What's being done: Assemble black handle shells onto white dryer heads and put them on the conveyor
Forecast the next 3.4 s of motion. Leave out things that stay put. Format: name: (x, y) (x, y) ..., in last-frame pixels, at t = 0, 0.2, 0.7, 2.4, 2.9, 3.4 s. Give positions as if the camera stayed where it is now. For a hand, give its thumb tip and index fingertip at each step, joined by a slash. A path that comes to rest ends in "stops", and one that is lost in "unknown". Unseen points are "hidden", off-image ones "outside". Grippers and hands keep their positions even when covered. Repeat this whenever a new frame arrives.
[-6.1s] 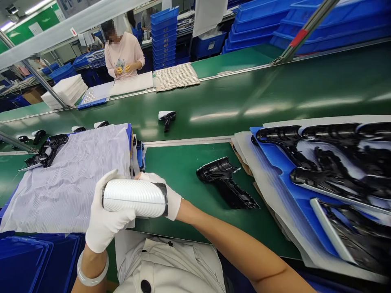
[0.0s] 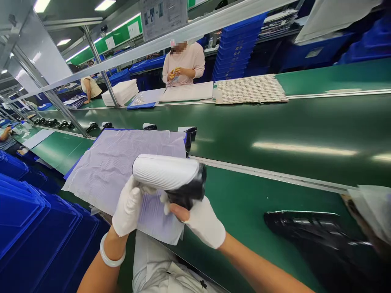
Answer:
white and black dryer housing: (171, 179) (175, 203) (185, 206) (207, 209) (215, 214) (215, 222)
left hand: (144, 190)/(150, 169) (171, 218)/(154, 165) (179, 215)/(155, 171) (190, 203)/(162, 173) (208, 221)/(178, 176) (217, 236)/(179, 178)
right hand: (170, 198)/(160, 196) (182, 202)/(179, 230) (192, 204)/(177, 225) unknown

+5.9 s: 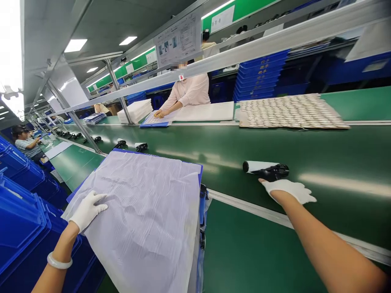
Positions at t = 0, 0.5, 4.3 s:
blue divider sheet: (199, 175) (199, 175) (73, 195)
left hand: (106, 203)/(108, 197) (128, 173)/(127, 176) (82, 208)/(80, 203)
right hand: (253, 169)/(286, 182) (170, 187)/(169, 184) (220, 283)/(214, 276)

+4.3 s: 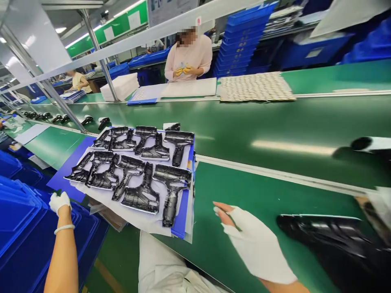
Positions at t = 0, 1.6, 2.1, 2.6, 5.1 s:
black dryer half shell: (141, 198) hidden (188, 217) (238, 202) (218, 223)
white and black dryer half shell: (172, 186) (214, 213) (193, 215) (235, 211) (214, 238)
right hand: (221, 211)/(214, 209) (239, 229)/(235, 208) (218, 226)/(210, 208) (225, 227)/(199, 224) (197, 221)/(206, 228)

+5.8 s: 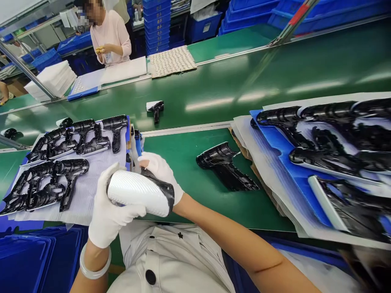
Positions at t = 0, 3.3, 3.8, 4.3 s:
black dryer half shell: (144, 187) (114, 115) stops
white and black dryer half shell: (141, 195) (114, 115) stops
black dryer half shell: hidden (146, 176) (148, 182) (110, 187)
left hand: (146, 202)/(117, 165) (125, 159)/(141, 160) (137, 167)/(144, 184) (81, 179)/(95, 174)
right hand: (142, 167)/(138, 173) (287, 171)/(288, 171) (190, 170)/(190, 156) (121, 131)/(123, 135)

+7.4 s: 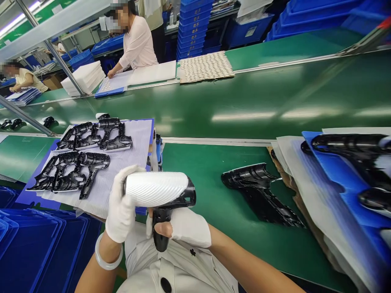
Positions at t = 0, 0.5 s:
black dryer half shell: (160, 186) (165, 193)
white and black dryer half shell: (160, 193) (180, 207)
left hand: (133, 189)/(135, 168) (168, 218)/(141, 171)

